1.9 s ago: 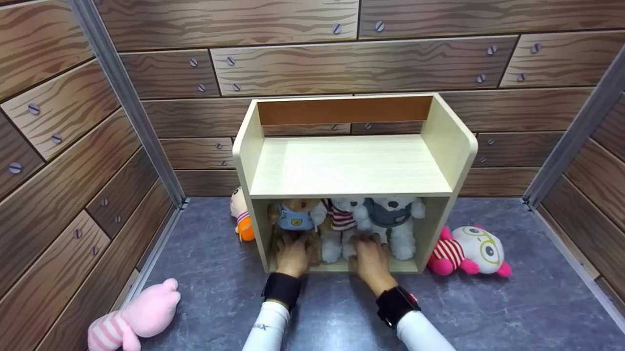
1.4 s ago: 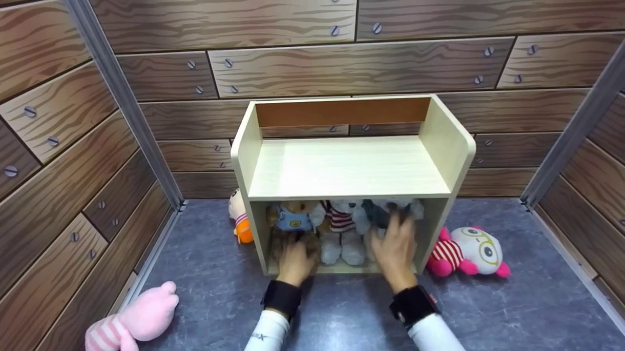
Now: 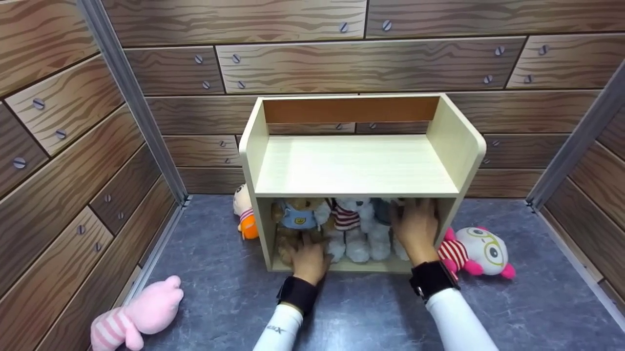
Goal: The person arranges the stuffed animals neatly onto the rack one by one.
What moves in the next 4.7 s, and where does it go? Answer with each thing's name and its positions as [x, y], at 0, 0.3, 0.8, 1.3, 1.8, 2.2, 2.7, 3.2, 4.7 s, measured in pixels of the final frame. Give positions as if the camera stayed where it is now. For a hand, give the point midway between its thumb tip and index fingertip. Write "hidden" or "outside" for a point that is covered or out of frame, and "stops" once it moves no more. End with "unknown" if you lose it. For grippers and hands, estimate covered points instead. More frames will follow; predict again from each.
pink hippo plush in striped shirt: [140, 315] [140, 315] [140, 315] [140, 315] [140, 315] [140, 315] [161, 311] [186, 297] [252, 238]
left hand: [339, 250] [333, 248] [310, 256] [319, 248] [310, 261] [194, 279] [184, 290] [203, 294] [245, 238]
right hand: [408, 203] [421, 210] [458, 198] [461, 182] [459, 188] stops

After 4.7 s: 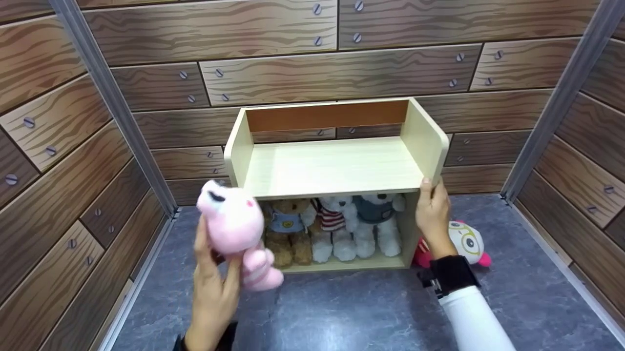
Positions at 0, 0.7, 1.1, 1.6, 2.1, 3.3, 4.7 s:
pink hippo plush in striped shirt: [239, 236] [273, 144] [272, 143] [276, 140] [275, 140] [283, 126] [272, 115]
left hand: [233, 237] [276, 146] [278, 141] [285, 148] [275, 150] [289, 128] [272, 116]

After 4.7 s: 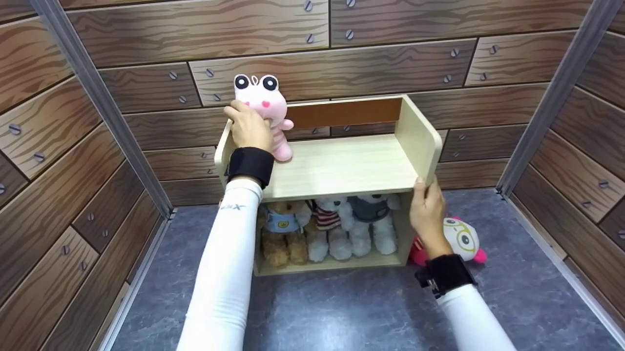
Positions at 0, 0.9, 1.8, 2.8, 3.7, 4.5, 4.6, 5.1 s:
white and pink panda plush with yellow glasses: [453, 242] [446, 243] [443, 246] [438, 249] [458, 248] [406, 179] [390, 159] [329, 113]
left hand: [264, 117] [254, 132] [251, 184] [250, 191] stops
right hand: [427, 181] [442, 228] [457, 243] [451, 241] [475, 245] [424, 178] [404, 158] [344, 112]

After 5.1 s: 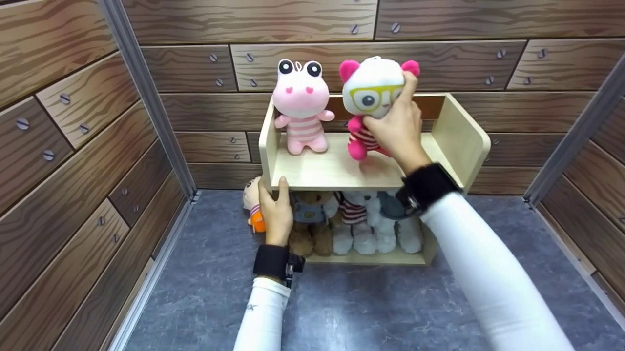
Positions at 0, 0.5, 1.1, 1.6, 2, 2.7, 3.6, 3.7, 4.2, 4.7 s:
white and pink panda plush with yellow glasses: [374, 105] [359, 107] stops
left hand: [286, 179] [285, 180] [284, 180] [284, 180] [284, 181] [284, 180] [271, 194] [272, 203] [281, 222] [272, 229]
right hand: [390, 105] [375, 105] [370, 105] [375, 104] [378, 104] [403, 118] [470, 174] stops

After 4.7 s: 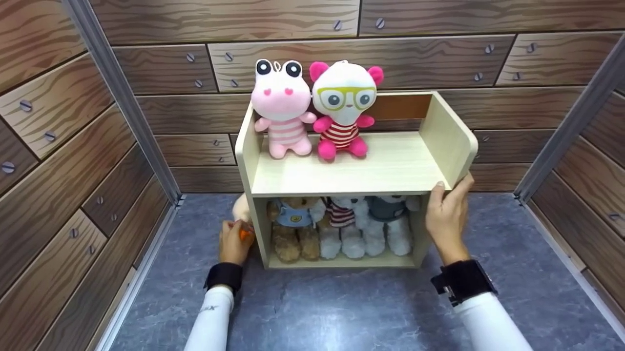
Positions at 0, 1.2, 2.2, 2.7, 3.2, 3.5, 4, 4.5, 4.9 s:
Shin-chan boy doll with orange shorts: [243, 216] [233, 265] [227, 282] [252, 306] [284, 297] [311, 290] [364, 246] [407, 164] [422, 121]
left hand: [259, 234] [240, 277] [236, 290] [263, 311] [294, 306] [319, 296] [368, 248] [410, 176] [419, 140]

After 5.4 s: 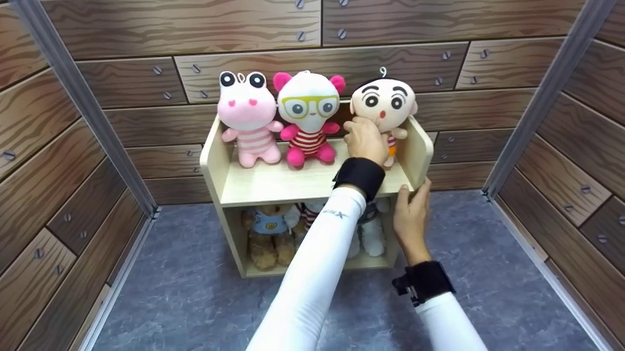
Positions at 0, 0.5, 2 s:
Shin-chan boy doll with orange shorts: [383, 118] [377, 112] [370, 116]

